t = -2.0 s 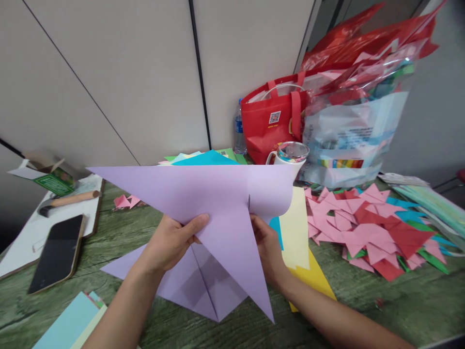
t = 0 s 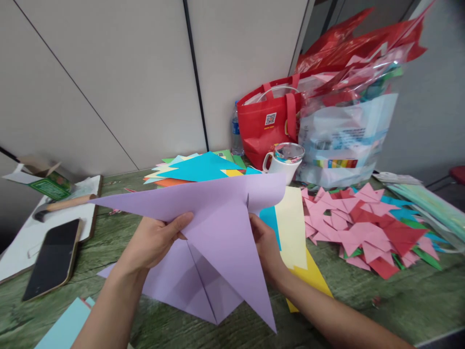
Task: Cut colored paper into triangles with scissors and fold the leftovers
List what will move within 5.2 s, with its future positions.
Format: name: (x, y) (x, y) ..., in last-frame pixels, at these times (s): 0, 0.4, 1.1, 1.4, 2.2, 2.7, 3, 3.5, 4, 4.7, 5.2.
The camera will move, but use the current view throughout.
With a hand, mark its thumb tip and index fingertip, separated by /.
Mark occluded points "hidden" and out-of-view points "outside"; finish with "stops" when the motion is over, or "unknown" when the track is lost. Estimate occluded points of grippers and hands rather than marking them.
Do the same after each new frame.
black-handled scissors: hidden hidden hidden hidden hidden hidden hidden (251, 198) (255, 200) (255, 207) (255, 214)
folded purple paper sheet: (211, 219) (211, 219) (210, 219) (210, 221) (211, 224) (214, 227) (214, 227) (214, 227) (217, 228) stops
left hand: (194, 213)/(192, 211) (192, 213)/(191, 216) (194, 214)/(193, 211) (193, 214)/(192, 208) (195, 216)/(192, 214) (198, 217)/(193, 216) (199, 218)/(194, 216) (200, 218)/(194, 215) (201, 221)/(198, 219) stops
right hand: (230, 238)/(235, 224) (231, 237)/(235, 224) (233, 236)/(236, 227) (233, 236)/(235, 226) (232, 236)/(235, 224) (233, 233)/(238, 222) (232, 235)/(238, 225) (234, 234)/(238, 225) (235, 231)/(240, 221) stops

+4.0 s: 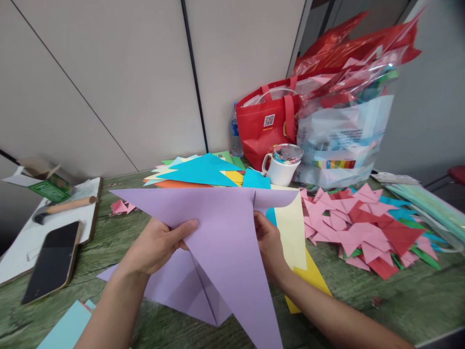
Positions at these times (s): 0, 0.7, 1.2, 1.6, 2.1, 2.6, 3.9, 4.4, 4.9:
black-handled scissors: (254, 202) (254, 208) (255, 215) (250, 222) (240, 231) (218, 261) (208, 293) (207, 290) (208, 288)
folded purple paper sheet: (217, 230) (215, 231) (215, 232) (207, 230) (179, 199) (184, 185) (192, 181) stops
folded purple paper sheet: (189, 281) (189, 281) (189, 281) (189, 281) (189, 281) (189, 281) (174, 281) (171, 277) (171, 275)
left hand: (201, 222)/(198, 221) (202, 223)/(198, 219) (200, 224)/(197, 219) (194, 217)/(191, 211) (164, 205)/(161, 190) (165, 189)/(182, 191) (163, 247)/(163, 240) unknown
right hand: (234, 232)/(240, 222) (235, 233)/(240, 223) (237, 231)/(242, 223) (239, 226)/(242, 221) (225, 235)/(229, 228) (216, 276)/(212, 255) (209, 322)/(199, 288) (207, 330)/(198, 284) (207, 327)/(199, 282)

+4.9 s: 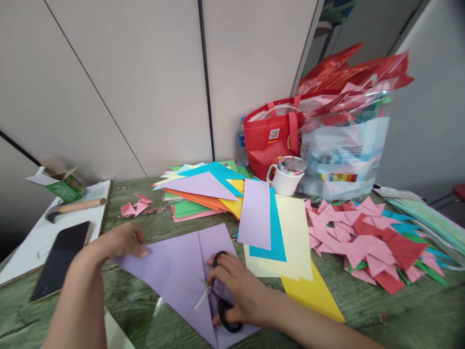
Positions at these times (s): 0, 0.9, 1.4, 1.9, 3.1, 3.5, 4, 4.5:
black-handled scissors: (214, 292) hidden hidden hidden (249, 164) (267, 144) (252, 217) (242, 216)
folded purple paper sheet: (185, 272) (203, 239) (193, 253) hidden (206, 220) (200, 191) (168, 172) (171, 172)
left hand: (144, 253)/(139, 245) (148, 208)/(141, 191) (151, 212)/(141, 178) (132, 222)/(124, 173) (201, 241)/(209, 238) (205, 221)/(212, 225) (194, 199)/(197, 201) (199, 203)/(202, 207)

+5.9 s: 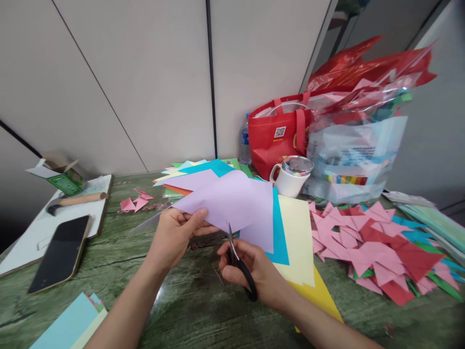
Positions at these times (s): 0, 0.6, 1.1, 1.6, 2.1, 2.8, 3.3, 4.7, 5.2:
left hand: (214, 211)/(214, 216) (213, 212)/(214, 221) (214, 212)/(215, 221) (215, 213)/(214, 222) (215, 212)/(213, 221) (216, 212)/(214, 221) (219, 216)/(220, 224) stops
right hand: (220, 275)/(220, 257) (221, 278)/(222, 259) (219, 278)/(222, 258) (219, 277)/(224, 259) (219, 277)/(225, 261) (219, 268)/(225, 260) (220, 273)/(226, 253) (220, 270)/(226, 255) (220, 264)/(227, 258)

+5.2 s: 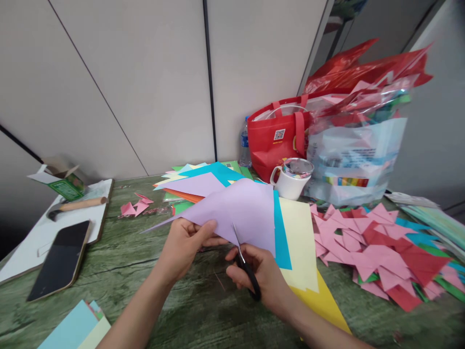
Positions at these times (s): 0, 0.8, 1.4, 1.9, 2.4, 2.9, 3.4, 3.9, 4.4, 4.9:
folded purple paper sheet: (224, 208) (223, 212) (223, 210) (227, 205) (206, 190) (203, 195) (219, 199) (219, 198) (217, 198) (201, 193)
left hand: (222, 223)/(224, 232) (228, 228)/(230, 239) (225, 228)/(228, 240) (223, 227)/(224, 223) (219, 222)/(214, 211) (218, 223)/(213, 212) (221, 226)/(215, 215) (222, 227)/(215, 216) (221, 229)/(215, 215) (213, 217)/(206, 203)
right hand: (222, 270)/(229, 264) (224, 271)/(236, 262) (223, 271)/(235, 259) (223, 268)/(233, 260) (222, 275)/(233, 262) (225, 279)/(225, 257) (225, 270)/(229, 256) (225, 268)/(235, 263) (227, 264)/(240, 272) (225, 266)/(236, 270)

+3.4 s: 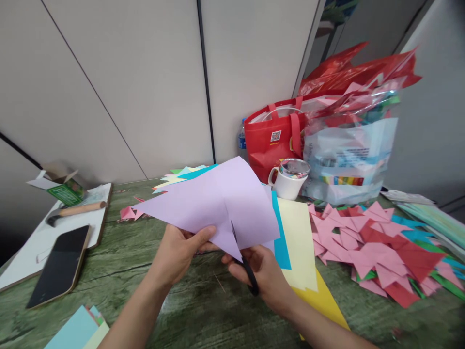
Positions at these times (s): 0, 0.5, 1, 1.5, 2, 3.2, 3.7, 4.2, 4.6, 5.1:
black-handled scissors: (244, 261) (246, 261) (246, 261) (247, 262) (248, 262) (247, 260) (247, 258) (249, 264) (236, 265) (242, 271)
folded purple paper sheet: (217, 201) (217, 200) (216, 200) (199, 195) (199, 195) (201, 197) (200, 197) (200, 198) (171, 188) (175, 191)
left hand: (220, 228)/(213, 216) (221, 229)/(214, 217) (219, 230)/(214, 217) (211, 219)/(204, 205) (212, 222)/(207, 214) (212, 224)/(206, 217) (213, 223)/(206, 214) (213, 224)/(207, 214) (191, 214)/(184, 196) (189, 221)/(186, 209)
right hand: (224, 271)/(228, 257) (224, 269)/(235, 264) (226, 265)/(240, 273) (224, 267)/(235, 271) (225, 267)/(229, 257) (226, 267)/(230, 255) (227, 268)/(237, 257) (225, 270)/(237, 264) (228, 290)/(227, 260) (247, 297)/(215, 251)

